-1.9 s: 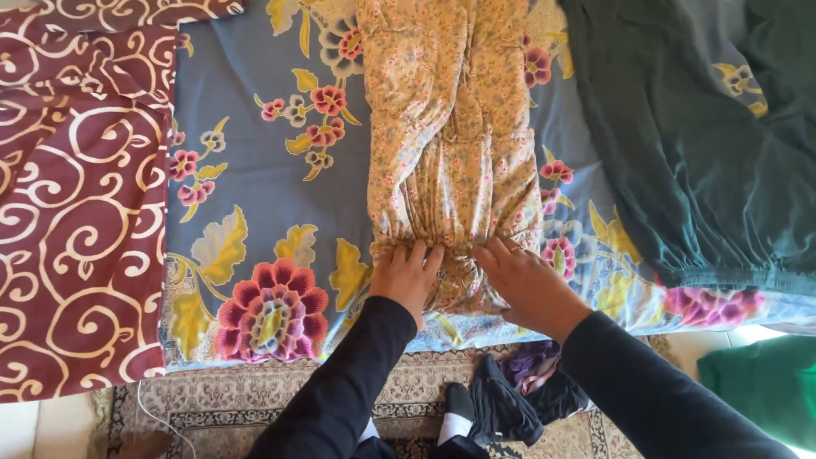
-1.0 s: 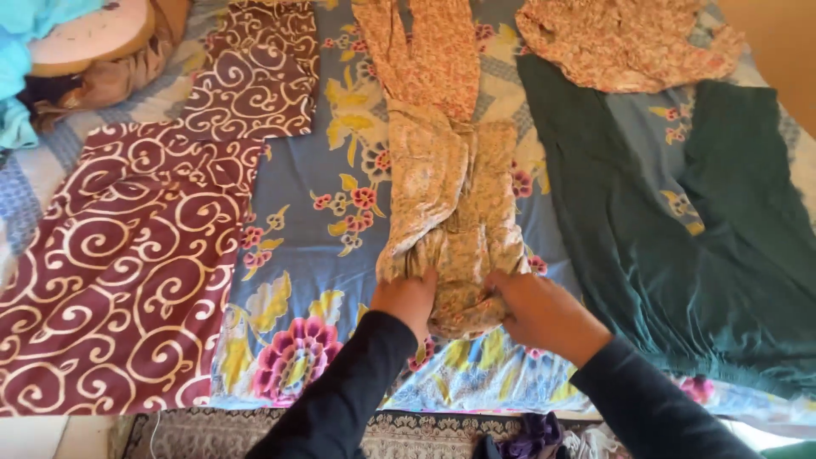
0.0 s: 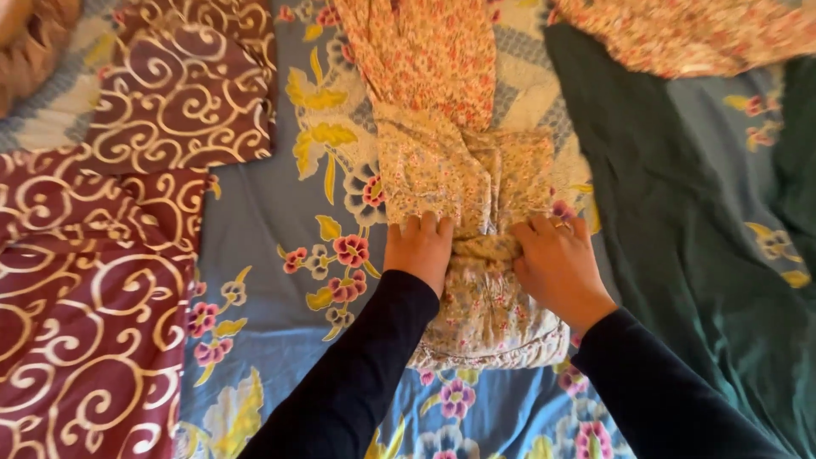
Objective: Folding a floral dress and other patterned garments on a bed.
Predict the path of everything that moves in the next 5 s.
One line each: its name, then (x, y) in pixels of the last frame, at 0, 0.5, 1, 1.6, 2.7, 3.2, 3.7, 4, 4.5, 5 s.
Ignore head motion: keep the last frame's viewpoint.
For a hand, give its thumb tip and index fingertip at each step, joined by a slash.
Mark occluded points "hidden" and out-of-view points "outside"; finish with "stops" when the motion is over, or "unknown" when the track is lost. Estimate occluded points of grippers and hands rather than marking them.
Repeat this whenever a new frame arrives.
beige floral dress: (472, 242) (472, 244) (470, 236) (470, 236) (471, 236) (487, 285) (514, 307) (500, 275) (475, 243) (465, 240)
left hand: (426, 248)/(441, 226) (427, 252)/(435, 238) (478, 280)/(462, 250) (477, 279)/(461, 245) (435, 347)/(454, 305) (462, 402)/(468, 360) (469, 373)/(473, 317) (448, 292)/(453, 253) (431, 222)/(436, 197) (425, 197)/(423, 194)
right hand: (521, 263)/(519, 237) (510, 238)/(510, 231) (492, 267)/(488, 235) (484, 265)/(489, 225) (529, 379)/(490, 308) (563, 387)/(525, 333) (578, 373)/(536, 300) (544, 295)/(509, 234) (514, 210)/(489, 176) (486, 191)/(477, 175)

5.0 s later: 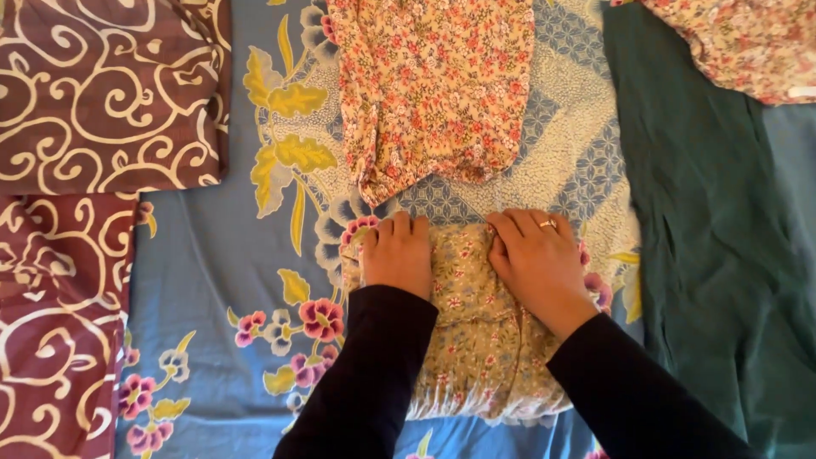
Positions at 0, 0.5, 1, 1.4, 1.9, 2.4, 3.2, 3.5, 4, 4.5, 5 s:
beige floral dress: (464, 319) (474, 319) (474, 319) (474, 319) (474, 311) (486, 316) (479, 316) stops
left hand: (420, 234)/(419, 228) (423, 253)/(425, 219) (468, 293)/(440, 239) (474, 290)/(436, 236) (410, 243)/(352, 241) (427, 239)/(395, 248) (478, 288)/(438, 236) (466, 286)/(435, 237) (421, 282)/(356, 256) (434, 281)/(370, 263) (435, 286)/(368, 266)
right hand: (498, 240)/(489, 217) (520, 250)/(513, 216) (487, 283)/(496, 232) (491, 276)/(508, 228) (525, 242)/(561, 240) (572, 246)/(575, 250) (512, 273)/(530, 225) (491, 271)/(507, 227) (527, 284)/(586, 268) (556, 271)/(593, 262) (535, 279)/(593, 261)

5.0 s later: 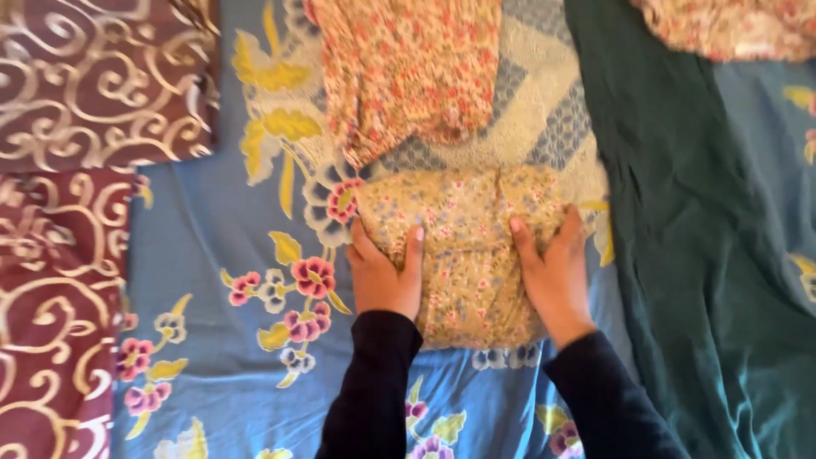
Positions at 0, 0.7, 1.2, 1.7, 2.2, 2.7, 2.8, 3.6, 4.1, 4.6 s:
beige floral dress: (464, 258) (466, 257) (476, 277) (344, 274) (295, 275) (279, 277) (278, 268) stops
left hand: (420, 232)/(357, 221) (426, 238)/(337, 231) (434, 251)/(370, 262) (252, 271)/(220, 262) (214, 264)/(195, 268) (220, 263)/(152, 261) (220, 262)/(146, 241) (278, 268)/(235, 231) (257, 300)/(219, 261) (74, 419)/(5, 383)
right hand: (513, 220)/(568, 206) (523, 229)/(570, 213) (511, 238)/(564, 221) (369, 221)/(420, 209) (314, 246)/(368, 238) (300, 250)/(377, 209) (263, 255)/(335, 197) (289, 259)/(304, 213) (230, 303)/(254, 240) (62, 446)/(66, 358)

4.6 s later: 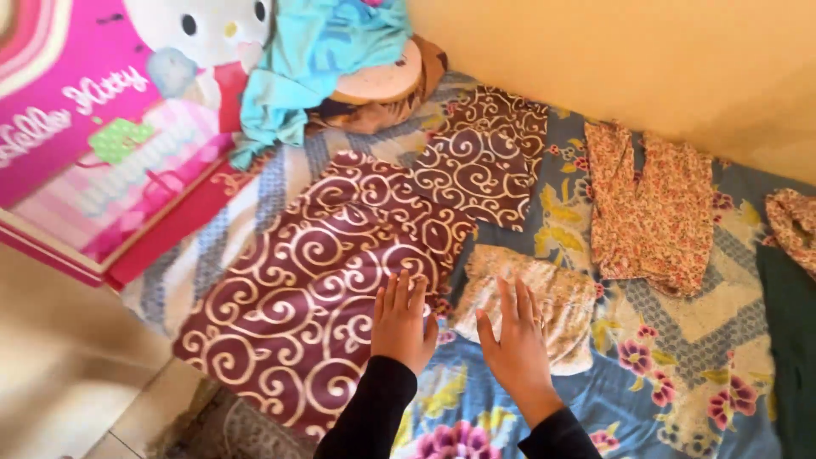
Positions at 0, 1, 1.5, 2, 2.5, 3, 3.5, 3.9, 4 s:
large maroon swirl-patterned garment: (325, 287) (325, 287) (325, 287) (325, 287) (354, 280) (359, 241) (367, 249) (374, 256) (378, 255)
left hand: (431, 315)/(423, 279) (275, 365)/(282, 355) (276, 419)/(294, 387) (291, 376)/(293, 376) (269, 348)/(276, 337) (289, 284)/(296, 280) (324, 245)/(328, 246) (341, 245)/(346, 246) (346, 241)/(350, 241)
right hand: (479, 316)/(498, 279) (334, 382)/(347, 365) (306, 428)/(327, 396) (345, 434)/(345, 403) (365, 407)/(364, 393) (408, 352)/(414, 342) (427, 300)/(428, 294) (438, 286)/(437, 281) (439, 282)/(439, 276)

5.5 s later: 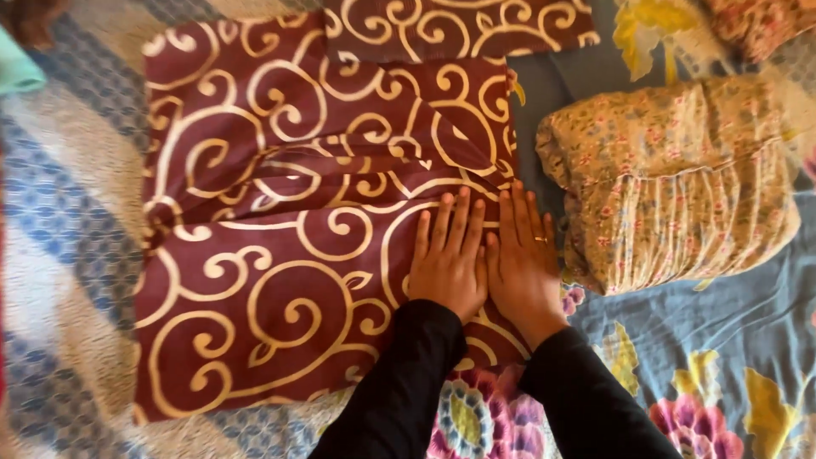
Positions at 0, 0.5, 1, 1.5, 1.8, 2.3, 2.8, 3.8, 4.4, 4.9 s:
left hand: (480, 249)/(483, 200) (474, 265)/(473, 218) (464, 277)/(460, 232) (276, 292)/(262, 258) (248, 255)/(224, 215) (271, 255)/(247, 245) (229, 261)/(213, 222) (271, 287)/(225, 235) (347, 292)/(328, 247) (358, 312)/(330, 264)
right hand: (491, 235)/(503, 192) (481, 252)/(498, 204) (470, 266)/(487, 223) (304, 307)/(306, 248) (257, 279)/(258, 230) (249, 278)/(247, 226) (242, 268)/(243, 218) (288, 275)/(298, 219) (351, 276)/(360, 230) (376, 294)/(392, 243)

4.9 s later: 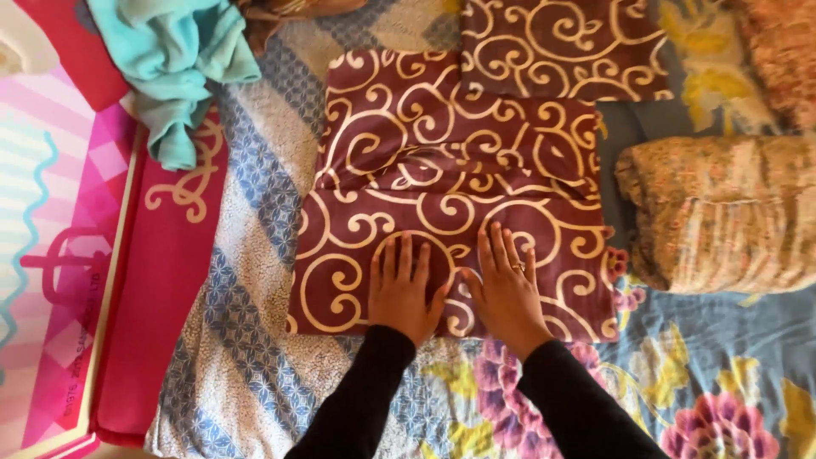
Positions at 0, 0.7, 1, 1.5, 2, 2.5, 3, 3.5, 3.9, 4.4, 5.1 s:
large maroon swirl-patterned garment: (453, 201) (447, 191) (450, 193) (458, 224) (456, 250) (458, 215) (459, 210) (453, 216) (450, 211) (450, 203) (450, 203)
left hand: (446, 287)/(427, 244) (396, 331)/(404, 298) (396, 302)/(402, 297) (392, 313)/(398, 296) (385, 311)/(387, 289) (396, 217)/(398, 201) (408, 142)/(408, 140) (411, 128)/(411, 130) (410, 124)/(410, 122) (476, 187)/(469, 144) (485, 197)/(475, 155)
right hand: (463, 274)/(481, 233) (522, 318)/(514, 295) (536, 311)/(532, 293) (573, 325)/(558, 309) (601, 328)/(584, 316) (585, 252)/(573, 243) (554, 168)/(547, 160) (539, 148)/(539, 147) (534, 142)/(535, 136) (494, 178)/(506, 140) (490, 189)/(501, 152)

